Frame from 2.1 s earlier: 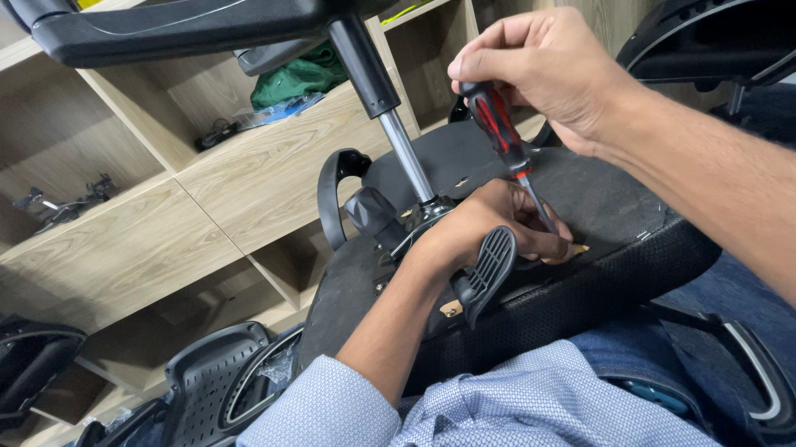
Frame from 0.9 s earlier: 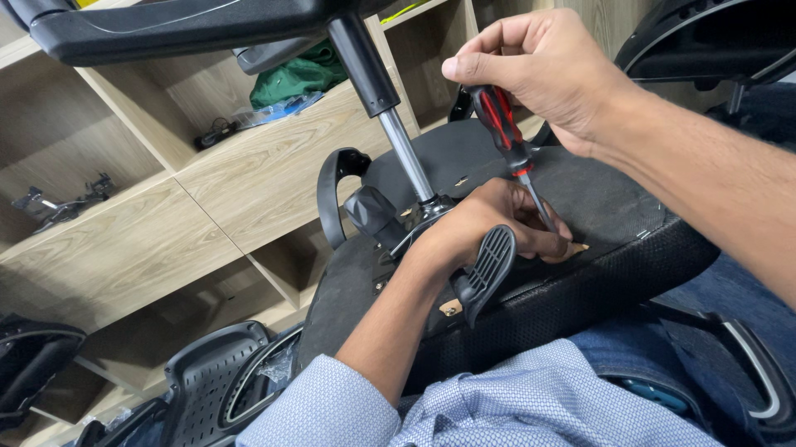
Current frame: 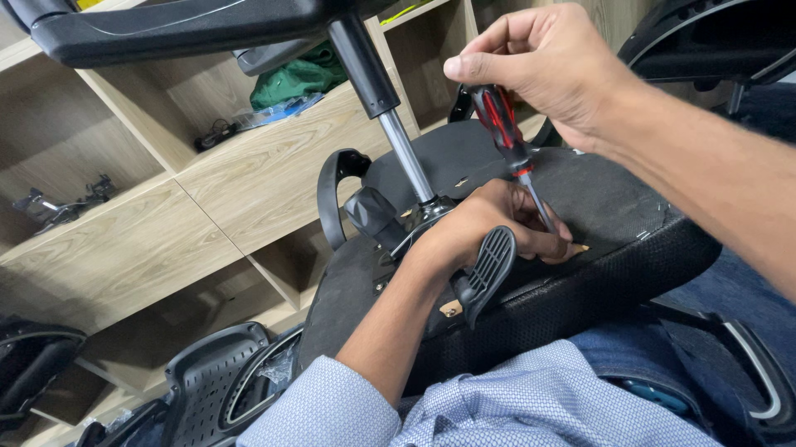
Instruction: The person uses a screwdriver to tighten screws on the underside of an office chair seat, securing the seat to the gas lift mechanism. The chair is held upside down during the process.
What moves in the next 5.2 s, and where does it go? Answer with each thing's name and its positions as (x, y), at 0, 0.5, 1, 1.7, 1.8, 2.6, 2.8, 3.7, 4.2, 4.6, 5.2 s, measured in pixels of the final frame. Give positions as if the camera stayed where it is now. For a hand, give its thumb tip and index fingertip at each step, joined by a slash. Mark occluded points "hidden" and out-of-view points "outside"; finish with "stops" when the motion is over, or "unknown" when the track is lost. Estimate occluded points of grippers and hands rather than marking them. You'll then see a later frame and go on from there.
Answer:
right hand: (453, 73)/(461, 66) (450, 80)/(459, 68) (460, 64)/(463, 69) (461, 67)/(462, 67) (464, 64)/(462, 68) (462, 61)/(460, 67) (464, 60)/(455, 72) (460, 67)/(459, 68) (468, 69)/(465, 65) (459, 89)/(469, 61) (450, 93)/(456, 67)

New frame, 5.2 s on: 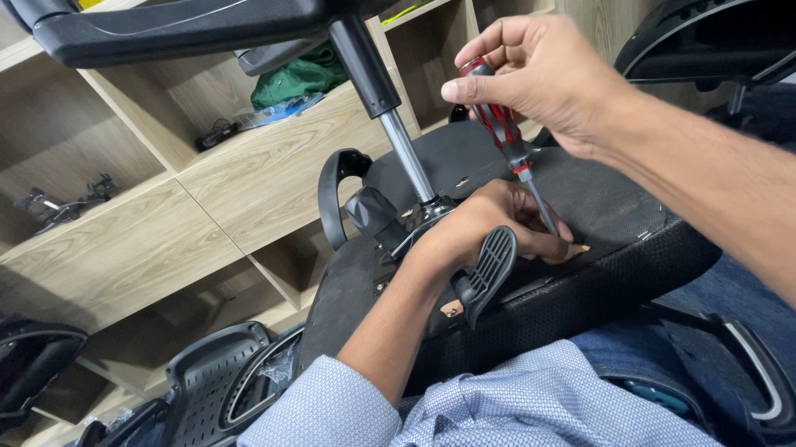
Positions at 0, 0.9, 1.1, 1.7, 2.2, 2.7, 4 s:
right hand: (451, 92)/(458, 66) (473, 57)/(463, 68) (453, 72)/(461, 69) (454, 74)/(464, 67) (457, 72)/(452, 70) (442, 90)/(447, 71) (460, 65)/(459, 67)

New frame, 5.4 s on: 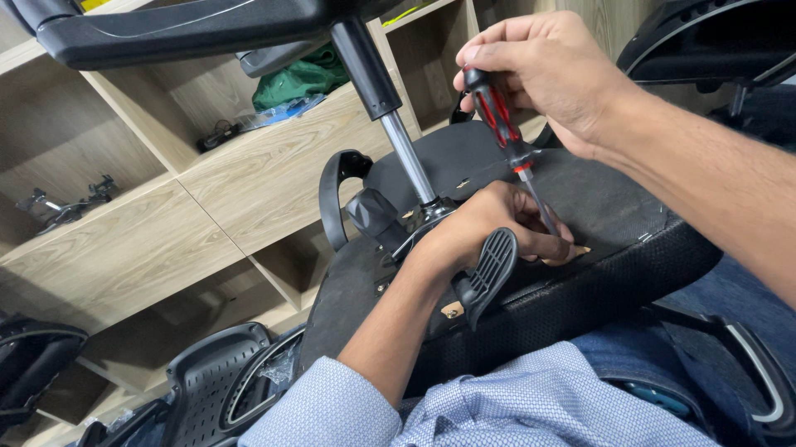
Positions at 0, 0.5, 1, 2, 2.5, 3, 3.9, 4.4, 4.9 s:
right hand: (468, 55)/(462, 67) (464, 63)/(461, 67) (453, 76)/(458, 73) (462, 59)/(464, 64) (468, 53)/(466, 71) (454, 65)/(459, 68) (450, 69)/(455, 72) (447, 69)/(451, 76) (450, 69)/(446, 77)

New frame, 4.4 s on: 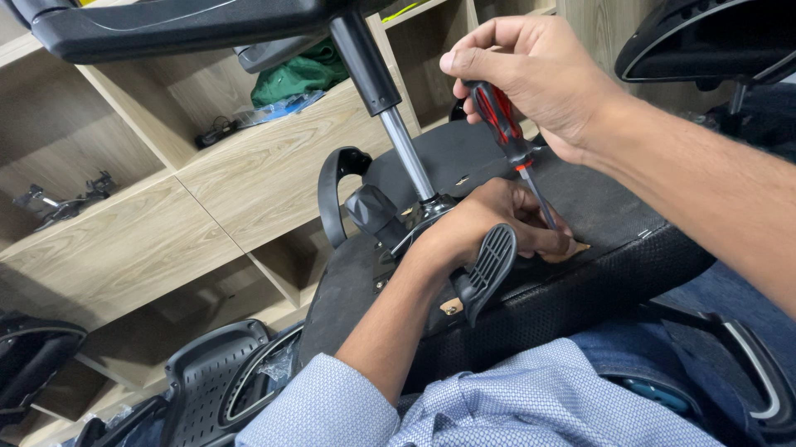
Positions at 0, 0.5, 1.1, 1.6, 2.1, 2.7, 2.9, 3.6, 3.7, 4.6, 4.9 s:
left hand: (566, 249)/(558, 238) (566, 246)/(560, 238) (570, 254)/(561, 241) (569, 254)/(566, 241) (573, 251)/(575, 238) (567, 249)/(569, 237) (570, 249)/(569, 237) (569, 254)/(566, 243) (568, 255)/(567, 244) (569, 249)/(571, 238) (571, 252)/(572, 240)
right hand: (448, 62)/(452, 69) (450, 61)/(446, 70) (452, 70)/(451, 66) (455, 70)/(455, 66) (447, 71)/(455, 62) (448, 69)/(450, 61) (455, 56)/(447, 59) (447, 68)/(444, 73) (436, 80)/(447, 74) (456, 52)/(447, 61) (443, 67)/(452, 62)

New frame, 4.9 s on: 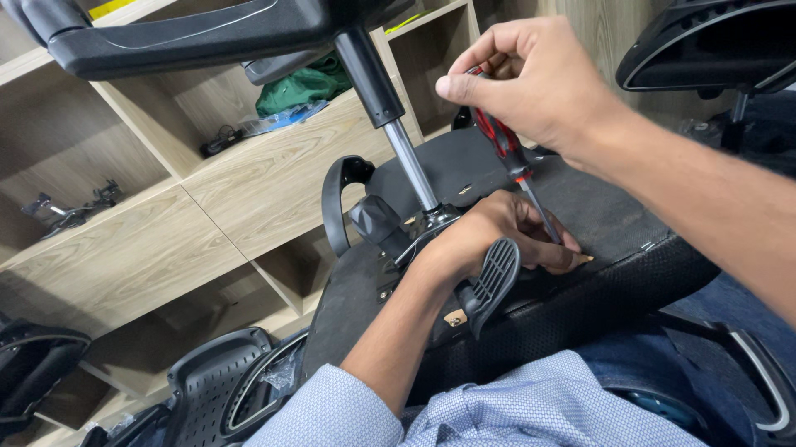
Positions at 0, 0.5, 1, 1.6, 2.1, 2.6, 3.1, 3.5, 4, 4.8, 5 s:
right hand: (444, 85)/(452, 80) (441, 92)/(453, 83) (441, 93)/(447, 88) (445, 80)/(453, 84) (447, 73)/(450, 78) (459, 62)/(458, 74) (451, 69)/(450, 78) (459, 67)/(453, 67) (461, 65)/(456, 70) (444, 75)/(448, 75) (452, 76)/(455, 74)

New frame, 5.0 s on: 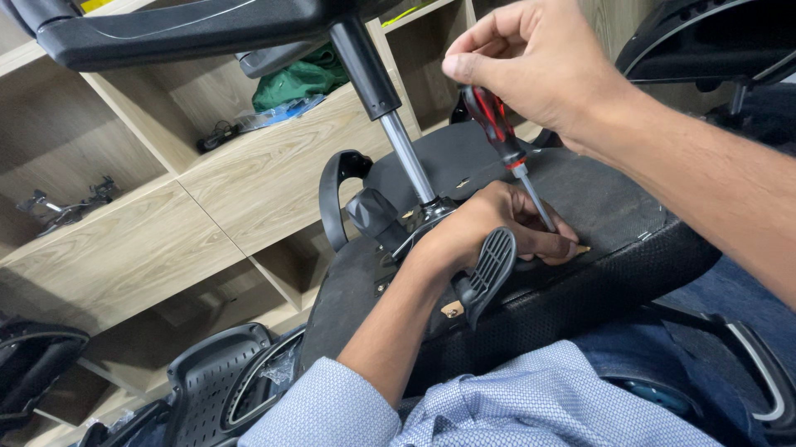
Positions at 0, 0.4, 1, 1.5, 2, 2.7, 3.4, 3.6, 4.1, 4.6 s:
right hand: (451, 65)/(454, 63) (442, 72)/(454, 63) (442, 68)/(457, 58) (437, 75)/(454, 71) (440, 67)/(453, 67) (443, 72)/(453, 62) (453, 58)/(456, 54) (446, 60)/(444, 64) (451, 68)/(452, 64) (450, 64)/(464, 49)

